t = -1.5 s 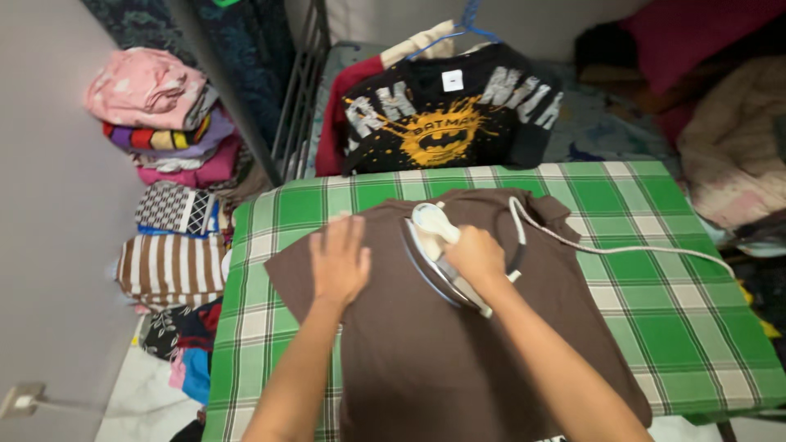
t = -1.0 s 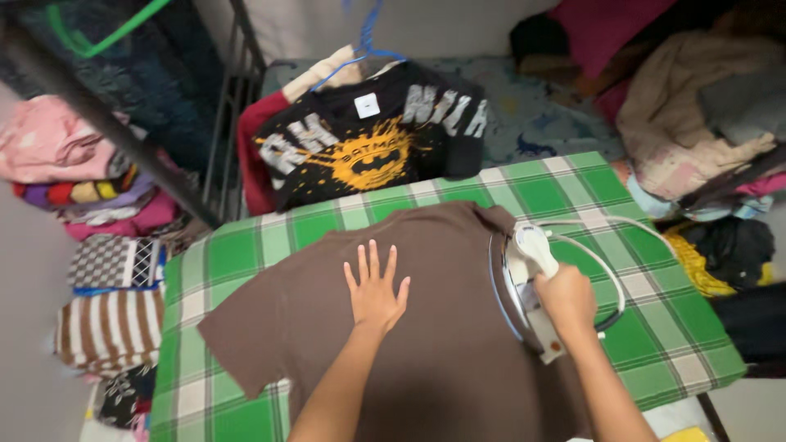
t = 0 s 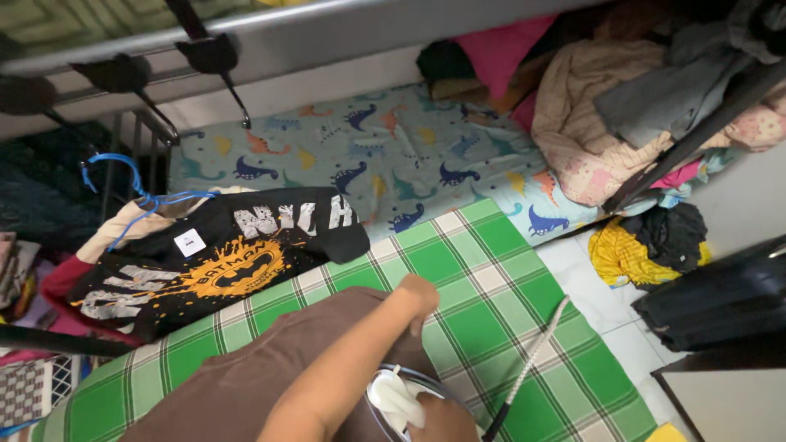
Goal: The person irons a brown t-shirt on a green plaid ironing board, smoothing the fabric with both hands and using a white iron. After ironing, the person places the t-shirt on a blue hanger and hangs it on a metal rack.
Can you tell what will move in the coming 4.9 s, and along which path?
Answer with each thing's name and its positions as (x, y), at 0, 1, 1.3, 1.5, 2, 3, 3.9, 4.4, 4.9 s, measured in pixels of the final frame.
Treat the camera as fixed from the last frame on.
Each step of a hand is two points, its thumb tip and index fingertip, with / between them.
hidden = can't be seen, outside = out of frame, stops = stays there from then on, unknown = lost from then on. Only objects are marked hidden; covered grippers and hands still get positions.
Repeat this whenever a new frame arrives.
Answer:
white iron: (405, 405) (365, 359) (374, 298) (394, 300) (438, 354) (355, 296) (487, 303) (501, 309) (501, 309)
brown t-shirt: (289, 374) (318, 389) (318, 389) (318, 389) (318, 389) (318, 389) (318, 389) (318, 389) (303, 439)
left hand: (412, 331)/(417, 319) (383, 259)/(372, 253) (353, 292)/(340, 281) (347, 289)/(336, 297) (332, 288)/(322, 297) (282, 341)/(252, 318) (253, 417)/(225, 393) outside/(112, 427) (155, 396)/(142, 387)
right hand: (412, 425)/(421, 405) (351, 336)/(371, 336) (369, 273)/(387, 276) (398, 295)/(412, 290) (452, 349)/(454, 339) (354, 280)/(365, 276) (476, 279)/(500, 253) (352, 352)/(366, 312) (390, 309)/(395, 287)

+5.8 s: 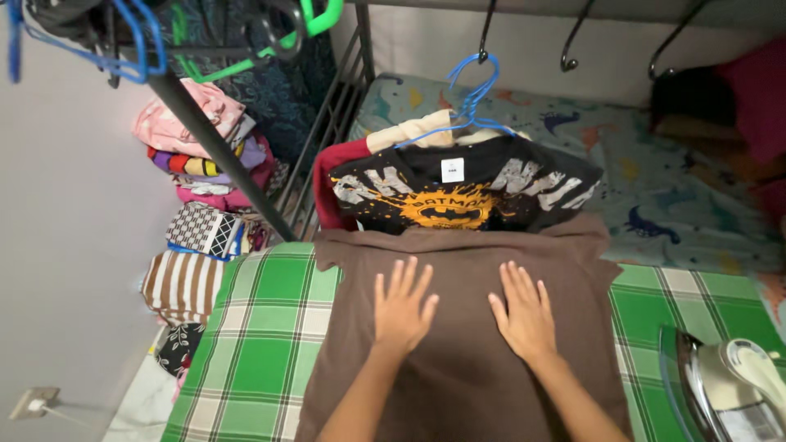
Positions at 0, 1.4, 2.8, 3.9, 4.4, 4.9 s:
white iron: (727, 390) (593, 329) (539, 346) (529, 427) (464, 288) (455, 387)
left hand: (425, 290)/(414, 258) (378, 294)/(350, 267) (414, 317)/(403, 284) (328, 346)/(317, 349) (318, 357)/(316, 362) (318, 357)/(318, 360)
right hand: (497, 295)/(511, 262) (589, 292)/(631, 315) (548, 328)/(567, 329) (537, 413)/(539, 400) (461, 268)/(470, 262) (459, 374)/(467, 367)

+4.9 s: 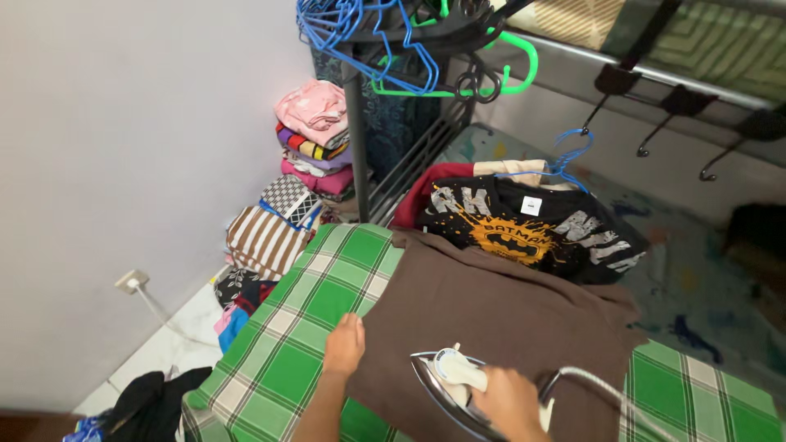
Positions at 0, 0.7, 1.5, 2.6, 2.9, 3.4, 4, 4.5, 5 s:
white iron: (467, 390) (408, 283) (466, 350) outside (576, 392) (548, 383) (495, 395) (511, 314) (447, 422)
left hand: (359, 320)/(357, 323) (364, 333)/(363, 307) (383, 308)/(385, 279) (412, 279)/(413, 251) (398, 279)/(407, 255) (405, 286)/(414, 261) (402, 286)/(408, 259) stops
right hand: (474, 380)/(482, 379) (401, 260)/(417, 259) (464, 325)/(487, 325) outside (592, 385)/(603, 379) (564, 365)/(573, 371) (509, 370)/(519, 381) (520, 281)/(533, 303) (464, 387)/(477, 405)

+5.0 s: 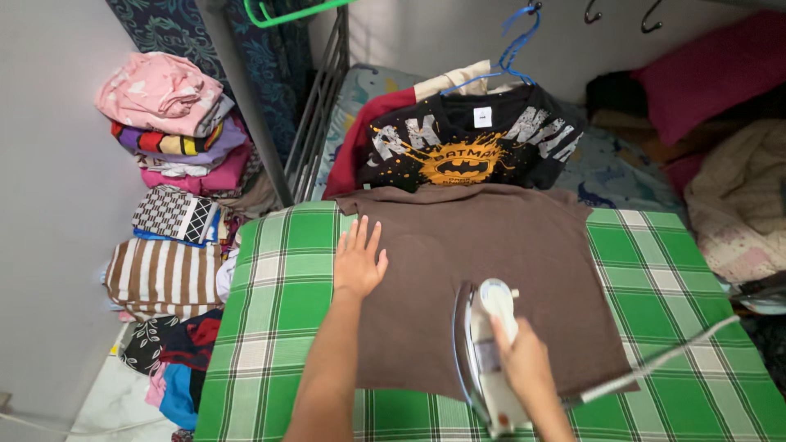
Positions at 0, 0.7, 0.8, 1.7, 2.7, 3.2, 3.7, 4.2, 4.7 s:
white iron: (491, 356) (448, 239) (446, 236) (427, 298) (391, 346) (385, 239) (388, 317) (388, 302) (387, 278)
left hand: (383, 252)/(376, 222) (382, 253)/(374, 224) (381, 253)/(373, 224) (365, 252)/(353, 237) (343, 261)/(339, 235) (350, 292)/(345, 280) (343, 286)/(339, 256) (345, 307)/(342, 301) (356, 363)/(342, 360)
right hand: (495, 319)/(507, 327) (445, 203)/(463, 214) (443, 201)/(461, 214) (426, 262)/(442, 276) (388, 310)/(406, 323) (375, 204)/(394, 213) (383, 282)/(402, 290) (381, 270)/(403, 269) (379, 247)/(399, 249)

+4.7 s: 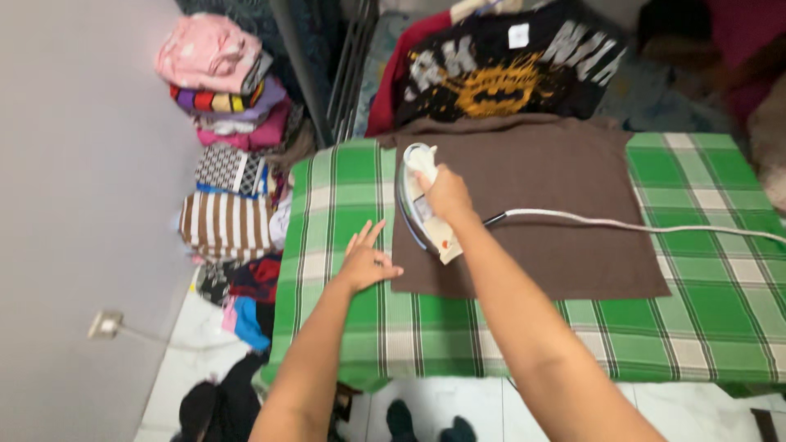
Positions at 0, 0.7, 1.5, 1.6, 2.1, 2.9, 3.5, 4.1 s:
white iron: (426, 203) (430, 269) (412, 244) (412, 244) (409, 255) (400, 263) (548, 241) (709, 233)
left hand: (400, 275)/(388, 274) (365, 254)/(368, 232) (372, 255)/(364, 227) (372, 255)/(365, 226) (371, 259)/(364, 229) (375, 247)/(369, 220) (468, 244)/(467, 214) (461, 237)/(456, 212)
right hand: (418, 174)/(437, 177) (411, 228)/(429, 233) (407, 213)/(426, 220) (408, 214)/(427, 221) (407, 215)/(424, 224) (403, 221)/(413, 223) (541, 230)/(551, 224) (687, 228)/(695, 219)

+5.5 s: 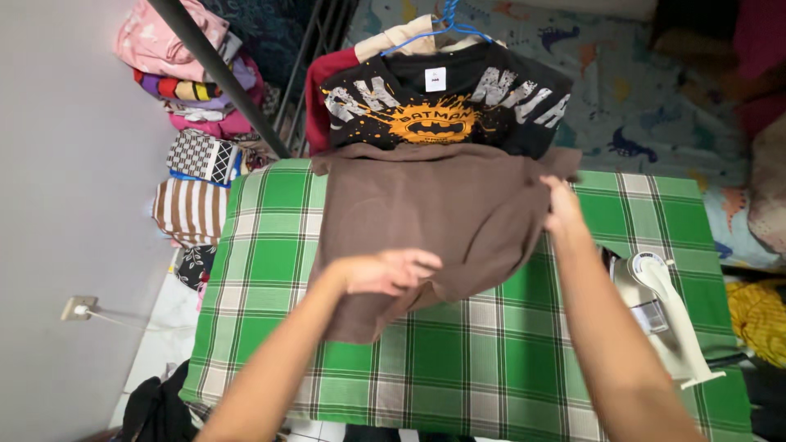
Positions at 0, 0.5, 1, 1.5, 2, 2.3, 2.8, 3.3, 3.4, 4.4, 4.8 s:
brown t-shirt: (424, 227) (400, 259) (400, 263) (405, 276) (471, 201) (443, 110) (404, 36) (360, 139) (340, 156) (249, 207) (244, 214)
left hand: (413, 284)/(437, 265) (431, 181)/(422, 177) (420, 196)/(419, 201) (421, 233)/(433, 211) (415, 38)/(413, 37) (366, 29)/(355, 5) (325, 47)/(345, 28) (296, 77)/(320, 38) (297, 88)/(319, 43) (165, 86)/(181, 46) (153, 100)/(172, 61)
right hand: (538, 179)/(542, 180) (391, 260)/(378, 241) (427, 210)/(420, 182) (496, 216)/(492, 212) (593, 55)/(582, 46) outside/(524, 14) outside outside outside outside outside

